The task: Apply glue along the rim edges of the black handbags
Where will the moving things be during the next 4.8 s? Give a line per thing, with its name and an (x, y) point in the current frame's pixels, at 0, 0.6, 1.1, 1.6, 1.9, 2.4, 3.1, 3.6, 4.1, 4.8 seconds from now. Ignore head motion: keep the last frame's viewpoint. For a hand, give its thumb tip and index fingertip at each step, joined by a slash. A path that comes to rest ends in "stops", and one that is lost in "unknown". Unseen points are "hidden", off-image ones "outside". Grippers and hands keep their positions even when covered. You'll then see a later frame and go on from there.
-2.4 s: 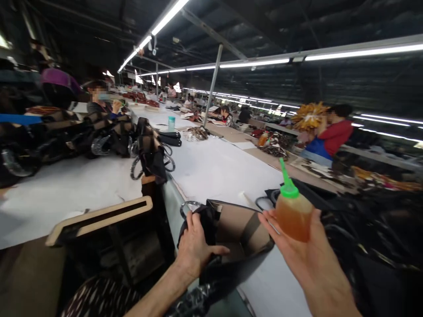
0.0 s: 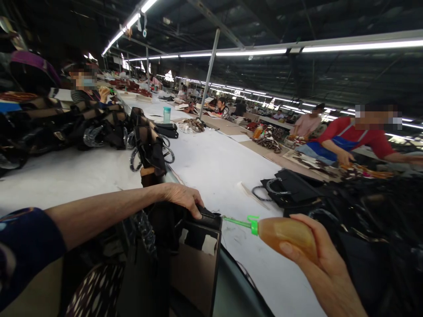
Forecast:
glue bottle with green nozzle: (286, 236) (282, 241) (277, 243) (278, 245) (278, 247) (284, 241) (283, 240) (281, 244) (280, 244) (278, 250)
black handbag with tan lining: (171, 264) (177, 266) (179, 268) (179, 268) (180, 269) (178, 268) (178, 268) (179, 267) (181, 268) (181, 264)
right hand: (284, 239)/(292, 219) (279, 246)/(286, 222) (283, 236)/(280, 224) (275, 242)/(281, 223) (276, 244)/(280, 225) (282, 238)/(288, 223) (282, 239)/(287, 223) (278, 243)/(283, 227) (278, 240)/(282, 225) (275, 248)/(280, 232)

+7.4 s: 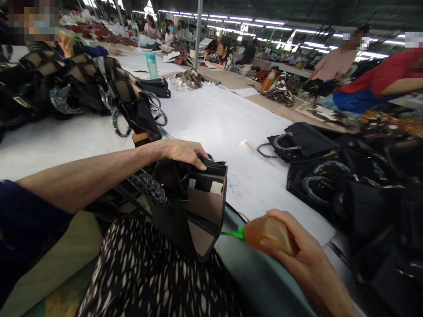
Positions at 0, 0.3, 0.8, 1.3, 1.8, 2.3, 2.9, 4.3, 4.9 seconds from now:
glue bottle with green nozzle: (268, 236) (272, 232) (289, 206) (280, 199) (275, 196) (275, 202) (275, 210) (277, 211) (273, 213)
black handbag with tan lining: (186, 204) (185, 201) (206, 161) (211, 174) (207, 186) (204, 196) (201, 201) (201, 203) (200, 206)
left hand: (204, 172)/(206, 174) (205, 167)/(207, 170) (229, 148)/(229, 146) (233, 160)/(231, 156) (227, 172)/(228, 169) (218, 182)/(225, 176) (215, 188)/(225, 180) (215, 190)/(222, 183) (212, 193)/(221, 188)
right hand: (264, 235)/(266, 218) (269, 229)/(273, 212) (294, 201)/(291, 194) (283, 194)/(286, 189) (277, 193)/(281, 187) (276, 197)/(280, 190) (276, 205)/(277, 199) (279, 206)/(280, 201) (275, 208)/(278, 201)

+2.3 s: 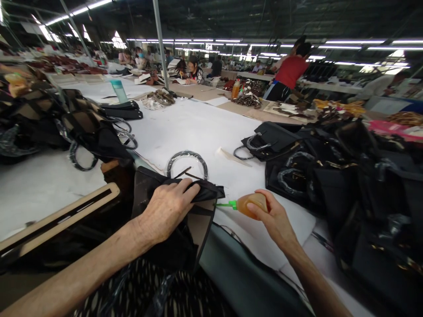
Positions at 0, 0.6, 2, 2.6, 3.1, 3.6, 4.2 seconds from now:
glue bottle with green nozzle: (251, 206) (252, 215) (254, 216) (251, 218) (252, 221) (252, 223) (253, 237)
black handbag with tan lining: (174, 220) (172, 226) (172, 229) (171, 232) stops
left hand: (188, 201)/(195, 193) (186, 208)/(195, 196) (186, 210)/(194, 201) (183, 214)/(192, 206) stops
right hand: (250, 202)/(255, 193) (251, 210)/(254, 202) (253, 211)/(256, 204) (251, 214)/(255, 204) (251, 215)/(256, 206) (251, 216)/(255, 208) (251, 231)/(253, 221)

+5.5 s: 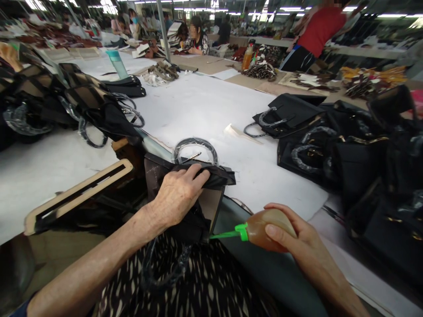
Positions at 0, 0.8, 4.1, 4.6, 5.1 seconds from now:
glue bottle with green nozzle: (269, 231) (268, 237) hidden hidden (311, 133)
black handbag with tan lining: (184, 201) (184, 199) outside outside hidden
right hand: (266, 221)/(265, 210) (266, 225)/(260, 220) unknown

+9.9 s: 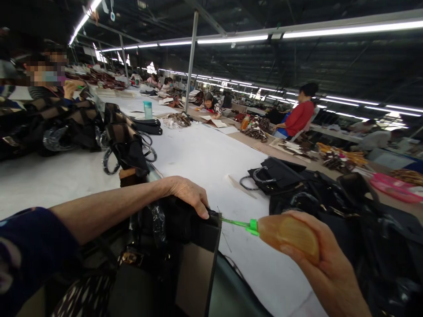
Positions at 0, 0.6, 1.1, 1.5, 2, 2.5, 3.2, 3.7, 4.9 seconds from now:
glue bottle with green nozzle: (287, 238) (286, 250) (284, 246) (283, 244) (277, 249) (271, 260) (264, 277) (258, 286) (261, 224)
black handbag with gold clasp: (169, 262) (166, 270) (166, 268) (174, 260) (174, 259) (175, 257) (176, 251) (178, 243) (196, 204)
left hand: (207, 220)/(201, 223) (206, 225)/(198, 226) (205, 223)/(196, 224) (208, 217)/(199, 217) (207, 215)/(199, 215) (207, 214)/(197, 214) (206, 211)/(196, 210) (206, 207)/(196, 205) (228, 194)/(223, 190)
right hand: (283, 240)/(291, 216) (280, 258)/(291, 230) (280, 253)/(289, 229) (279, 247)/(286, 225) (275, 253)/(280, 231) (270, 266)/(274, 241) (264, 283)/(267, 257) (258, 290)/(260, 265) (261, 224)/(268, 216)

